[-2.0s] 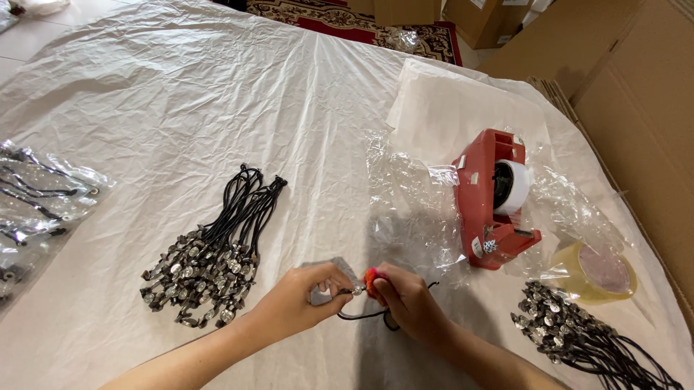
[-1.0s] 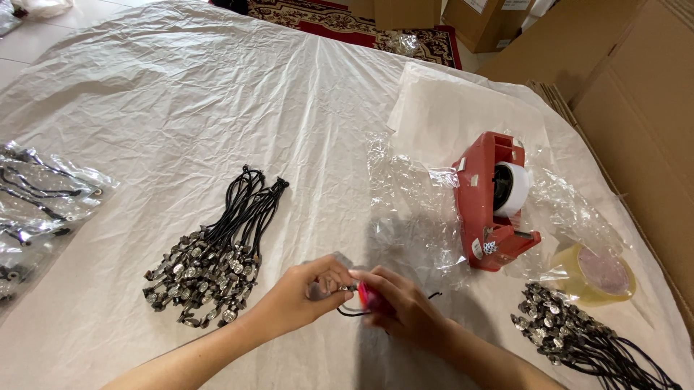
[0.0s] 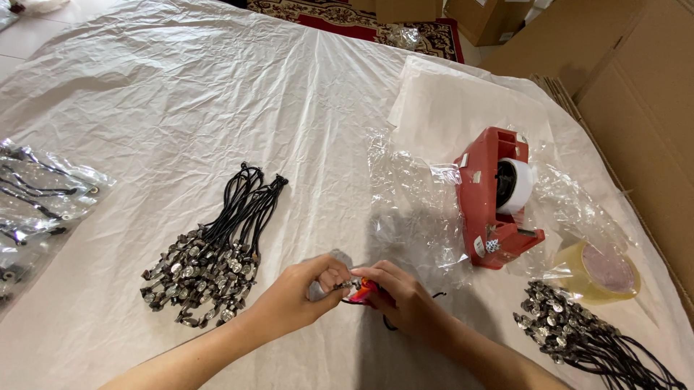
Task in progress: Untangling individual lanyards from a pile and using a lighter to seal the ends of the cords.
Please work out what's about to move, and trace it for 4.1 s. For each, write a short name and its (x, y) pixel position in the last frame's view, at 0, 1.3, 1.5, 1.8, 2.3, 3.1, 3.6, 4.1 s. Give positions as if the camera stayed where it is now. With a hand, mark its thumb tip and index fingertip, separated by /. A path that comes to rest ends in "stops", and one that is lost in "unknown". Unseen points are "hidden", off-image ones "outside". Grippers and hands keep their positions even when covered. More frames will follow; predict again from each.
black cord lanyard with silver beads: (351, 292) (345, 302) (347, 301) (353, 303) (354, 299) (359, 289) (350, 301) (356, 319)
small pink-orange multicolored cloth: (364, 290) (359, 307) (361, 302) (365, 303) (370, 297) (390, 273) (364, 309) (372, 319)
left hand: (346, 292)/(347, 282) (353, 308)/(349, 299) (349, 307)/(345, 294) (348, 306)/(349, 281) (352, 298)/(350, 288) (345, 288)/(342, 284) (355, 307)/(350, 300) (356, 314)/(353, 313)
right hand: (362, 295)/(354, 273) (360, 306)/(356, 272) (358, 300)/(353, 273) (365, 295)/(363, 290) (361, 296)/(368, 288) (397, 271)/(381, 250) (352, 315)/(358, 294) (366, 319)/(374, 313)

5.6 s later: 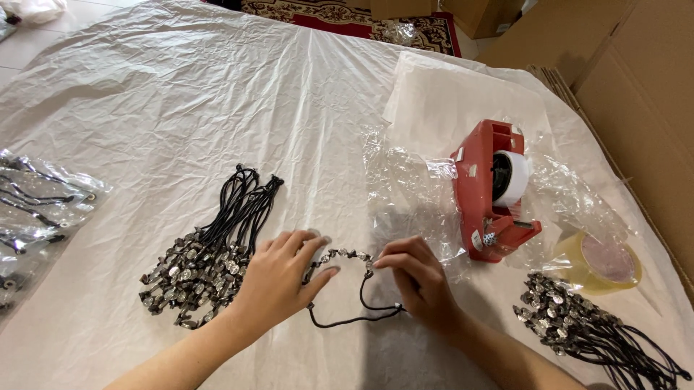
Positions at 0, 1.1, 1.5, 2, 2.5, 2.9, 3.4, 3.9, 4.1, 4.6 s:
black cord lanyard with silver beads: (349, 280) (322, 255) (319, 257) (309, 245) (308, 244) (299, 244) (322, 255) (338, 261) (341, 269) (334, 285)
small pink-orange multicolored cloth: hidden (386, 284) (386, 286) (386, 288) (388, 287) (387, 284) (398, 272) (410, 259) (387, 267) (350, 294)
left hand: (336, 271)/(326, 246) (275, 232)/(288, 217) (286, 238)/(293, 228) (264, 217)/(270, 210) (254, 218)/(253, 210) (234, 212)/(227, 209) (279, 238)/(267, 243) (313, 264)/(316, 251) (325, 274)/(326, 265) (340, 293)/(340, 278)
right hand: (392, 261)/(377, 267) (362, 281)/(359, 266) (364, 280)/(358, 276) (364, 280)/(362, 270) (367, 276)/(366, 273) (375, 277)/(373, 277) (405, 272)/(404, 268) (406, 267)/(397, 242) (398, 281)/(386, 268) (351, 303)/(344, 282)

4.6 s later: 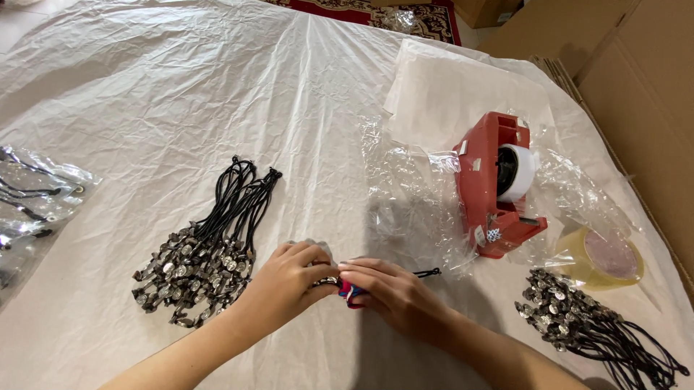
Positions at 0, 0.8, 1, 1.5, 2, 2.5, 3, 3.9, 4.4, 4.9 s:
black cord lanyard with silver beads: (334, 282) (331, 285) (326, 279) (307, 254) (302, 243) (342, 271) (335, 291) (314, 278) (316, 277) (325, 276)
small pink-orange multicolored cloth: (351, 291) (352, 291) (354, 291) (358, 281) (364, 275) (398, 244) (353, 283) (371, 263) hidden hidden
left hand: (340, 289)/(340, 274) (324, 288)/(317, 278) (309, 278)/(306, 274) (269, 255)/(278, 248) (265, 241)/(270, 233) (316, 286)/(321, 289) (326, 302)/(313, 305) (277, 295)/(270, 298) (285, 289)/(278, 293) (303, 283)/(294, 281)
right hand: (352, 301)/(345, 280) (356, 295)/(348, 287) (355, 295)/(349, 287) (358, 288)/(355, 280) (364, 276)/(361, 268) (393, 251)/(390, 239) (356, 294)/(349, 289) (378, 263)/(367, 258) (369, 271)/(366, 261) (374, 264)/(370, 260)

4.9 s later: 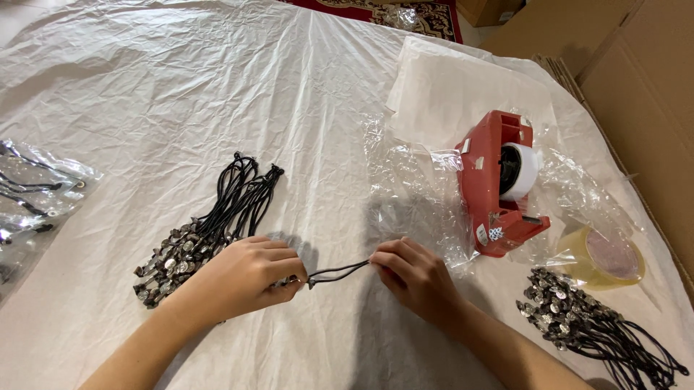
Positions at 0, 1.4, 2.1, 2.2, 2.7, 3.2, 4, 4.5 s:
black cord lanyard with silver beads: (327, 275) (338, 258) (343, 265) (343, 265) (345, 270) (350, 274) (349, 277) (351, 285)
small pink-orange multicolored cloth: hidden (399, 267) (403, 279) (401, 278) (393, 281) (394, 287) (395, 283) (396, 304)
left hand: (306, 282)/(297, 280) (314, 265)/(312, 260) (324, 275)/(323, 269) (325, 275)/(324, 270) (329, 278)/(328, 275) (334, 284)/(334, 280) (334, 286)/(336, 281) (338, 290)/(340, 286)
right hand: (377, 264)/(374, 260) (375, 263)/(377, 249) (378, 264)/(371, 250) (371, 273)/(372, 243) (373, 267)/(372, 257) (367, 281)/(366, 254) (379, 273)/(375, 265) (372, 285)/(363, 276)

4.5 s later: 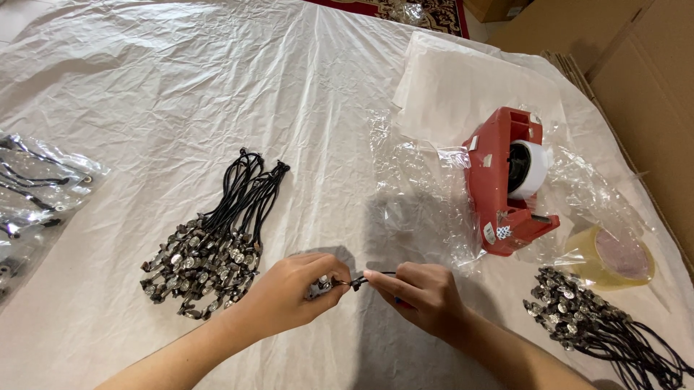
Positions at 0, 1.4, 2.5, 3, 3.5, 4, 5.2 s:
black cord lanyard with silver beads: (357, 282) (349, 291) (337, 287) (347, 286) (358, 288) stops
small pink-orange multicolored cloth: (401, 301) (393, 288) (348, 292) (372, 291) (412, 296) (429, 296) (438, 278)
left hand: (344, 287)/(345, 282) (332, 298)/(323, 292) (343, 301)/(337, 298) (327, 290)/(329, 296) (314, 289)/(321, 294) (313, 289)/(324, 292) (326, 302)/(337, 289)
right hand: (377, 282)/(369, 273) (369, 306)/(373, 277) (362, 297)/(351, 287) (380, 289)/(372, 294) (419, 289)/(410, 301) (437, 296)/(429, 299) (433, 288)/(430, 286)

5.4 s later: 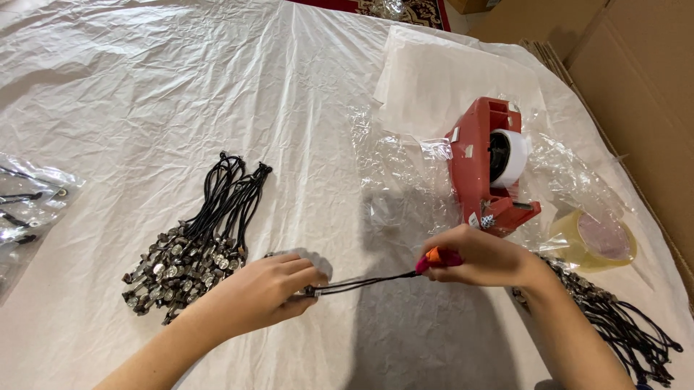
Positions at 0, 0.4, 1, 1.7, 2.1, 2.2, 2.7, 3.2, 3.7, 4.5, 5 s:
black cord lanyard with silver beads: (349, 285) (351, 287) (350, 295) (349, 296) (348, 299) (332, 301) (318, 301) (336, 301) (342, 301) (345, 301) (351, 301)
small pink-orange multicolored cloth: (436, 259) (430, 272) (426, 280) (426, 279) (388, 266) (358, 292) (329, 304) (370, 295) (382, 290) (397, 294) (420, 284)
left hand: (319, 302)/(324, 284) (317, 289)/(321, 291) (316, 300)/(315, 294) (313, 304)/(314, 295) (318, 307)/(319, 296) (319, 307)/(320, 296) (321, 312)/(317, 299) (318, 313)/(316, 300) (328, 312)/(326, 299) (321, 311)/(317, 303) (320, 309)/(318, 303)
right hand: (425, 279)/(425, 277) (422, 286)/(438, 289) (429, 293)/(430, 291) (427, 293)/(430, 291) (385, 274)/(371, 254) (363, 296)/(344, 273) (340, 312)/(328, 301) (375, 299)/(369, 299) (393, 291)/(382, 303) (406, 296)/(404, 301) (419, 292)/(420, 296)

